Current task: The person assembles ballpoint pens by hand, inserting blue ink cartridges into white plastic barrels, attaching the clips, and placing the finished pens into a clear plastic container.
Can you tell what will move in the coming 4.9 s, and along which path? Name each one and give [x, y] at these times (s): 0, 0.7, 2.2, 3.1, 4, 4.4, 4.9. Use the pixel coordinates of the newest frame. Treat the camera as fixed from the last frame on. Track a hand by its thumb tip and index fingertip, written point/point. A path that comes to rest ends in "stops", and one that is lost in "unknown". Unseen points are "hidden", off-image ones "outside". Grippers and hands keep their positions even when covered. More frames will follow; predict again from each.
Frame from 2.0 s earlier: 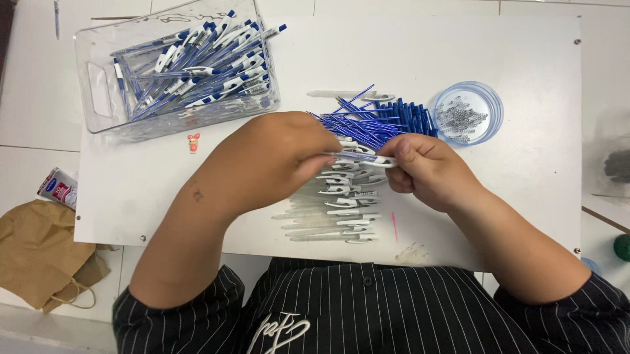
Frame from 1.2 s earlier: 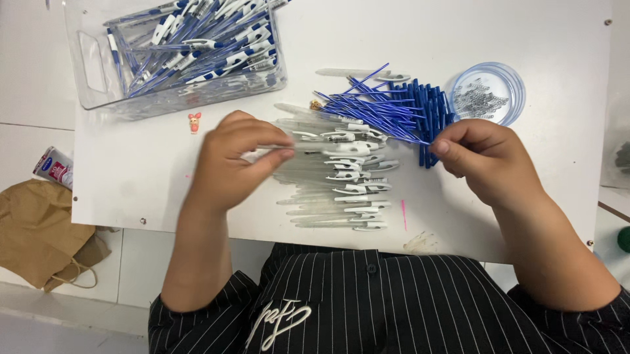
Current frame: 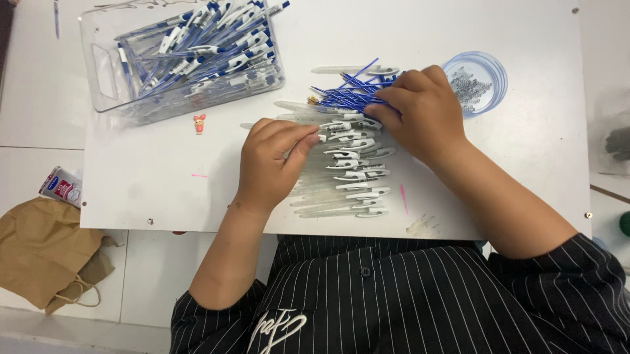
clear pen barrel with white clip: hidden hidden [353, 136] [357, 140] [330, 125] [382, 147] [344, 115]
dark blue pen plunger tube: hidden hidden [398, 138] [421, 135] [430, 130] hidden hidden
left hand: [316, 137]/[321, 129] [281, 77]/[282, 75] [365, 146]/[368, 129] [349, 148]/[355, 138] [325, 131]/[330, 121] [354, 114]/[351, 150] [336, 120]/[341, 116]
right hand: [375, 107]/[379, 94] [466, 84]/[461, 69] [402, 142]/[398, 134] [448, 129]/[437, 152] [428, 130]/[436, 114] [414, 109]/[386, 129] [426, 129]/[430, 135]

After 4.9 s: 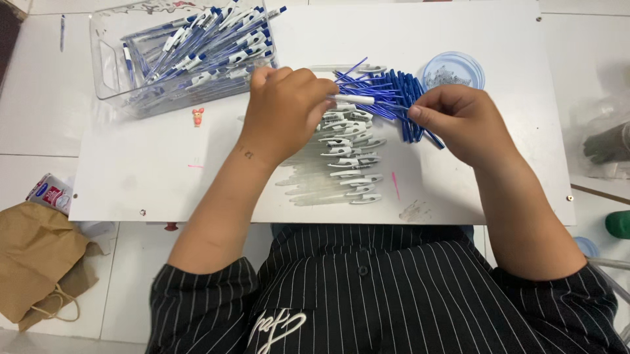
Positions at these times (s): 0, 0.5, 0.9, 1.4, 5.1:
clear pen barrel with white clip: [337, 97] [329, 97] [326, 98] [344, 110] [343, 114]
thin blue ink refill: [386, 104] [376, 102] [352, 89] hidden hidden
left hand: [329, 102]/[334, 97] [333, 101]/[343, 88] [336, 94]/[338, 87] [348, 114]/[356, 97] [226, 52]/[229, 49]
right hand: [413, 111]/[417, 117] [384, 98]/[388, 96] [357, 103]/[353, 88] [412, 78]/[405, 65] [499, 83]/[495, 73]

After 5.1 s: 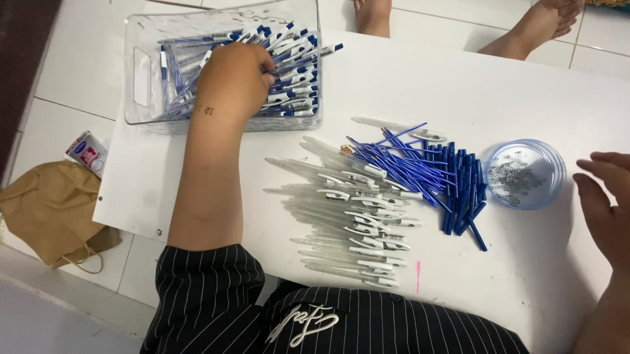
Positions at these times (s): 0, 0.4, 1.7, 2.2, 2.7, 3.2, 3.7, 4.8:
clear pen barrel with white clip: hidden hidden [427, 190] [417, 161] [418, 191] [419, 181] [404, 163] [404, 237]
dark blue pen plunger tube: hidden hidden [475, 207] [487, 181] hidden hidden hidden hidden
thin blue ink refill: hidden hidden [403, 187] [398, 160] [409, 193] [448, 195] [488, 190] [424, 185]
left hand: [268, 78]/[272, 72] [220, 75]/[226, 73] [365, 179]/[385, 175] [350, 155]/[370, 151] [371, 183]/[391, 180] [354, 168]/[378, 171] [348, 164]/[360, 148] [381, 197]/[385, 192]

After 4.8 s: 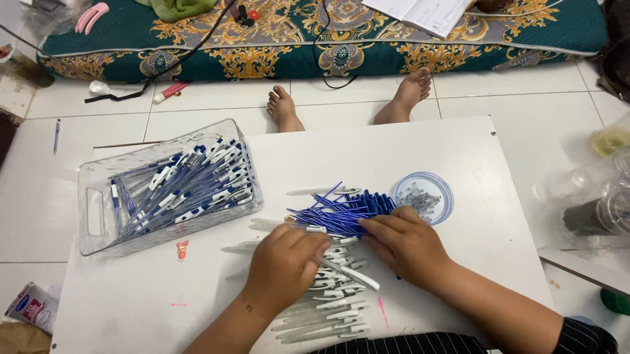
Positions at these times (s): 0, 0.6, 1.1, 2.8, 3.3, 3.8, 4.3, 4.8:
clear pen barrel with white clip: [343, 269] [358, 294] [312, 256] [297, 256] hidden hidden hidden hidden
clear pen barrel with white clip: hidden hidden hidden [226, 208] [343, 253] [330, 243] [331, 248] [305, 228]
dark blue pen plunger tube: hidden hidden hidden hidden [353, 251] [366, 241] [366, 248] [378, 227]
left hand: [323, 246]/[326, 241] [339, 271]/[347, 265] [303, 265]/[298, 243] [225, 213]/[229, 209] [333, 251]/[340, 240] [321, 240]/[324, 234] [319, 242]/[324, 239] [292, 227]/[298, 223]
right hand: [364, 241]/[360, 224] [359, 270]/[353, 266] [437, 200]/[442, 209] unknown

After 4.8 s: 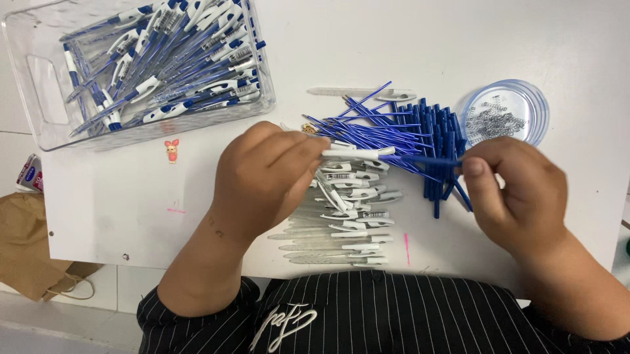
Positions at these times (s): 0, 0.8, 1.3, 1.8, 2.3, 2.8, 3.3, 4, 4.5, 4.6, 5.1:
clear pen barrel with white clip: [333, 153] hidden hidden hidden hidden [368, 208] hidden hidden hidden hidden hidden
dark blue pen plunger tube: [431, 160] [483, 127] [434, 163] hidden hidden hidden hidden hidden hidden hidden hidden
thin blue ink refill: [386, 157] [388, 161] [372, 175] [403, 182] [400, 169] hidden hidden hidden hidden hidden hidden
left hand: [315, 149]/[324, 146] [309, 167]/[364, 157] [309, 186]/[357, 166] [315, 187]/[361, 167] [344, 194]/[363, 179] [365, 232]/[378, 227] [324, 179]/[341, 166] [310, 158]/[316, 138] [176, 83]/[173, 110] [164, 80]/[163, 103] [352, 205]/[323, 196]
right hand: [470, 159]/[462, 169] [515, 132]/[496, 136] [414, 179]/[429, 154] [445, 195]/[442, 197] [416, 188]/[410, 171] [384, 224]/[368, 205] [419, 186]/[409, 174] [498, 112]/[504, 105] [495, 113]/[498, 117] [506, 108]/[509, 114] [453, 196]/[436, 184]

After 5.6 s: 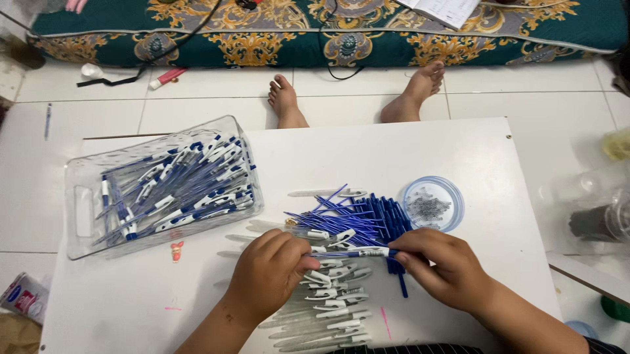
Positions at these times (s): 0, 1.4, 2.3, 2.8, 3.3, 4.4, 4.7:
clear pen barrel with white clip: [345, 254] [323, 237] [315, 234] [325, 243] [315, 232] [339, 283] [343, 272]
dark blue pen plunger tube: [393, 253] [440, 228] hidden hidden hidden hidden hidden
thin blue ink refill: [337, 255] [376, 231] [389, 222] [397, 240] [415, 213] hidden hidden
left hand: [319, 263]/[305, 259] [281, 243]/[278, 248] [274, 239]/[270, 247] [286, 248]/[278, 249] [271, 238]/[269, 245] [336, 295]/[314, 284] [329, 289]/[313, 275]
right hand: [402, 256]/[392, 245] [474, 216]/[468, 240] [402, 245]/[403, 240] [431, 254]/[409, 252] [456, 222]/[458, 237] [374, 265]/[361, 273] [385, 269]/[369, 267]

